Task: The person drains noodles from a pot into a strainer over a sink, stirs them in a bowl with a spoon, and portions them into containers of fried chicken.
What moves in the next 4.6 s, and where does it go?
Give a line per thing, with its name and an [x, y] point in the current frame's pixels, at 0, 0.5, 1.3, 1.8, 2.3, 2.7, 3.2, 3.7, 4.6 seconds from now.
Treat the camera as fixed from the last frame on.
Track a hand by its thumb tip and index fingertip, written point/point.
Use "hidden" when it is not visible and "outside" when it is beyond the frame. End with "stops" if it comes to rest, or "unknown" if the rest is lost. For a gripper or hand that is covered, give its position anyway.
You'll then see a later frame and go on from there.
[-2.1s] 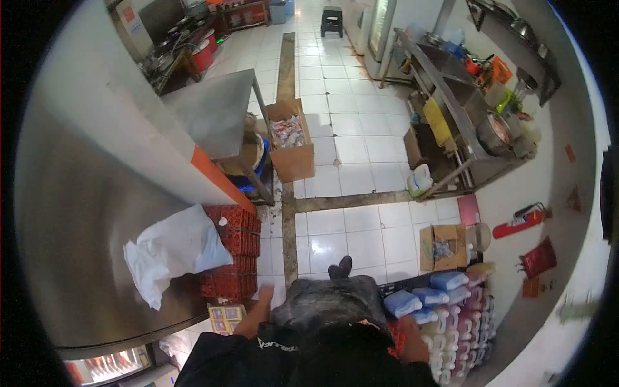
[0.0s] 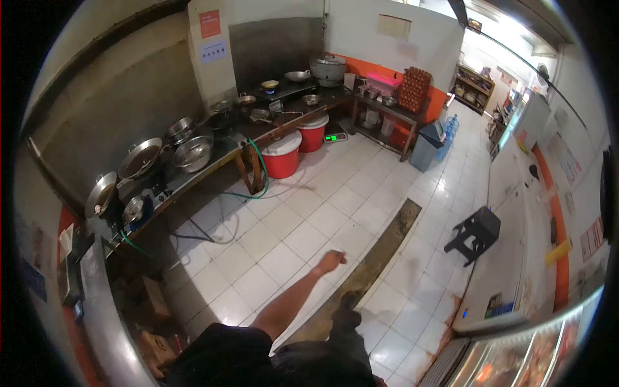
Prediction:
small saucepan with black handle: [270, 85] [270, 85] [270, 85] [270, 85] [270, 85] [271, 86] [264, 95] [254, 163] outside
wire mesh noodle strainer: hidden [278, 106] [278, 106] [278, 106] [278, 106] [294, 86] [338, 104] [353, 161] [456, 340]
yellow noodles: [270, 83] [270, 83] [270, 83] [270, 83] [270, 83] [272, 85] [266, 92] [258, 157] outside
left hand: [340, 264]/[344, 256] [257, 250]/[252, 252] [290, 111]/[289, 113] [290, 106]/[290, 107] [297, 100]/[297, 101] [296, 80]/[296, 83] [336, 106]/[339, 107] [360, 170]/[363, 167] [474, 342]/[473, 337]
right hand: [374, 371]/[373, 373] [385, 189]/[385, 190] [307, 104]/[309, 106] [282, 93]/[284, 91] [284, 86]/[284, 92] [283, 80]/[285, 84] [290, 79]/[290, 83] [281, 121]/[284, 124] outside

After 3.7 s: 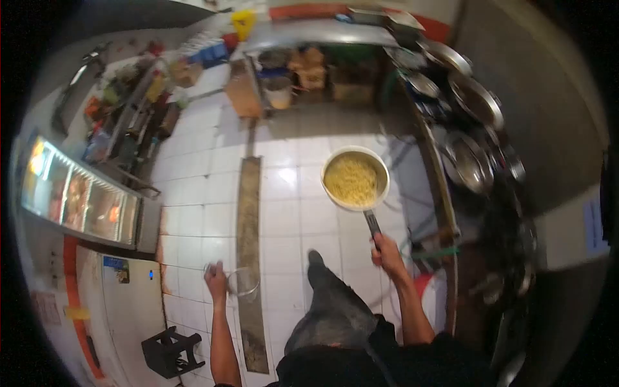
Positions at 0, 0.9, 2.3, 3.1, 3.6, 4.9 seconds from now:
small saucepan with black handle: [355, 179] [137, 107] [105, 101] [104, 112] [100, 107] [115, 103]
wire mesh noodle strainer: [242, 283] [120, 178] [99, 100] [99, 104] [97, 106] [101, 112]
yellow noodles: [352, 181] [135, 108] [104, 100] [102, 108] [97, 106] [102, 113]
left hand: [217, 263]/[218, 274] [110, 180]/[112, 185] [92, 103]/[94, 104] [92, 106]/[94, 108] [91, 108]/[92, 109] [93, 115]/[95, 115]
right hand: [374, 232]/[370, 239] [136, 107]/[138, 112] [110, 89]/[111, 90] [112, 94]/[109, 95] [108, 93]/[106, 93] [115, 92]/[116, 93]

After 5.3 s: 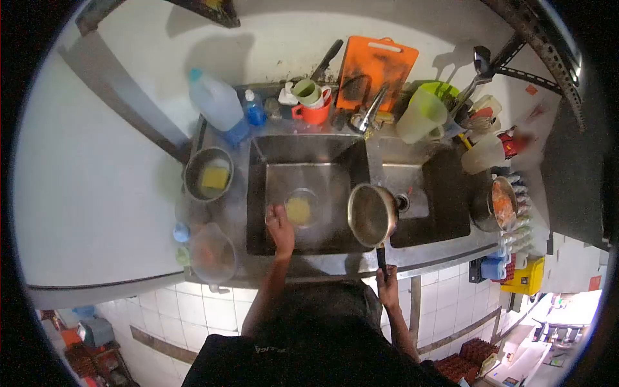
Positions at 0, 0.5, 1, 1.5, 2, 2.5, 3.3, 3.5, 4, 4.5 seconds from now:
small saucepan with black handle: [372, 215] [384, 207] [377, 199] [385, 195] [370, 195] [320, 251] outside outside outside hidden
wire mesh noodle strainer: [301, 209] [297, 206] [306, 210] [316, 237] [318, 228] [306, 277] outside outside hidden hidden
yellow noodles: [298, 210] [298, 210] [303, 211] [309, 234] [312, 227] [302, 253] outside outside outside hidden
left hand: [274, 202]/[279, 207] [267, 200]/[272, 204] [273, 213]/[279, 216] [293, 240]/[295, 235] [285, 237]/[282, 230] [284, 317]/[290, 309] outside outside unknown
right hand: [379, 273]/[383, 271] [389, 266]/[392, 263] [395, 250]/[398, 249] [407, 238]/[408, 240] [400, 239]/[404, 243] [361, 287]/[366, 284] outside outside outside unknown

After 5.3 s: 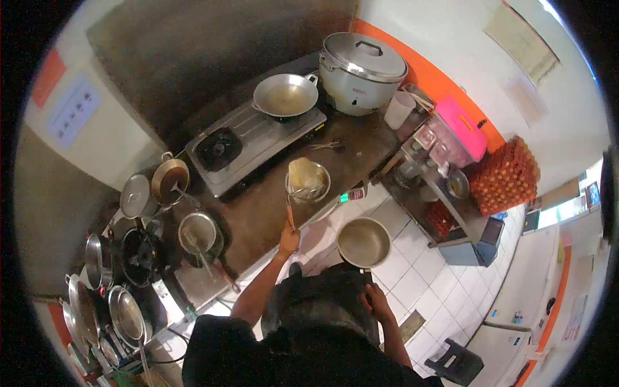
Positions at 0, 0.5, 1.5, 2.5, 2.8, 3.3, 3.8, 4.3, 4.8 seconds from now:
small saucepan with black handle: [364, 243] [370, 169] [241, 133] [212, 148] [236, 198] [232, 213] [243, 208] stops
wire mesh noodle strainer: [304, 178] [300, 163] [202, 158] [195, 193] [226, 211] [233, 211] [234, 222] [241, 216] [247, 213]
metal serving spoon: hidden [309, 189] [309, 189] [309, 189] [309, 189] [309, 189] [309, 189] [317, 171] [308, 171]
left hand: [298, 231]/[293, 227] [302, 196]/[297, 194] [228, 178]/[230, 185] [207, 223]/[208, 219] [234, 244]/[233, 242] [231, 236]/[236, 234] [246, 249]/[247, 253] [231, 246]/[226, 244] [233, 244]/[230, 244]
right hand: [367, 283]/[365, 291] [392, 203]/[395, 209] [266, 151]/[270, 160] [238, 174]/[238, 181] [274, 205]/[277, 213] [279, 229]/[283, 225] [307, 188]/[307, 198] [319, 177]/[321, 170] [321, 177]/[318, 173]

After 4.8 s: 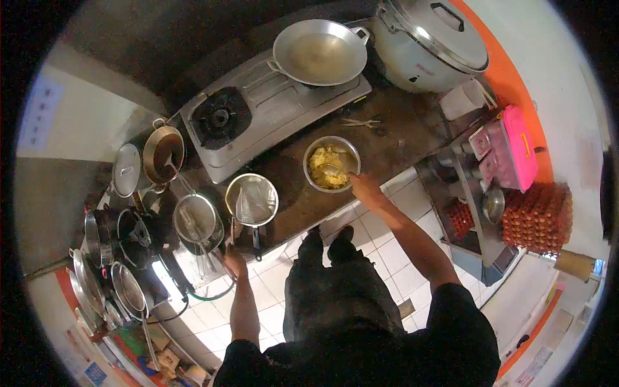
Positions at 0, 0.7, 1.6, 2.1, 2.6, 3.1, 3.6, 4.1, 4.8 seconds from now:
steel mixing bowl: [332, 164] [336, 160] [447, 277] [495, 339] [510, 342] [524, 338] [539, 322] [553, 302] [570, 263]
metal serving spoon: [338, 172] [351, 165] [443, 301] [497, 347] [505, 348] [520, 350] [540, 324] [554, 307] [573, 270]
yellow noodles: [328, 166] [332, 164] [442, 273] [494, 342] [509, 343] [522, 340] [539, 322] [553, 301] [569, 262]
left hand: [234, 247]/[231, 244] [314, 148]/[309, 139] [441, 268]/[434, 265] [500, 334]/[496, 333] [516, 336]/[514, 336] [529, 333]/[527, 334] [543, 316]/[542, 317] [557, 297]/[555, 298] [571, 261]/[570, 262]
right hand: [353, 185]/[349, 178] [358, 179]/[359, 170] [443, 326]/[450, 314] [480, 370]/[490, 362] [500, 357]/[504, 353] [514, 363]/[520, 357] [536, 336]/[540, 330] [552, 315]/[555, 310] [573, 276]/[574, 272]

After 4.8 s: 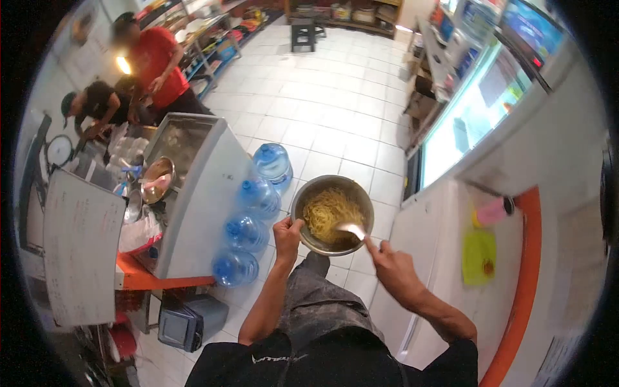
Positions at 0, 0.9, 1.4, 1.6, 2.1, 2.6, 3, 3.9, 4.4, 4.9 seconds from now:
steel mixing bowl: [332, 215] [319, 44] [299, 20] [287, 17] [265, 11] [259, 11] [242, 16] [197, 31] [173, 41] [164, 51]
metal serving spoon: [354, 230] [329, 37] [305, 10] [286, 9] [265, 8] [258, 3] [243, 10] [194, 26] [175, 32] [164, 47]
yellow noodles: [329, 215] [318, 46] [303, 21] [288, 19] [265, 12] [257, 11] [243, 15] [196, 32] [173, 42] [165, 50]
left hand: [303, 222]/[307, 223] [303, 47]/[304, 49] [289, 23]/[291, 24] [278, 20]/[279, 21] [256, 14]/[258, 15] [252, 13]/[253, 14] [236, 18]/[237, 20] [192, 34]/[194, 35] [170, 43]/[172, 44] [160, 54]/[162, 55]
right hand: [376, 255]/[362, 233] [342, 42]/[333, 37] [323, 12]/[312, 10] [304, 7]/[294, 7] [277, 6]/[272, 6] outside/[263, 0] [251, 5]/[244, 7] [202, 20]/[196, 22] [180, 27]/[176, 30] [168, 44]/[165, 46]

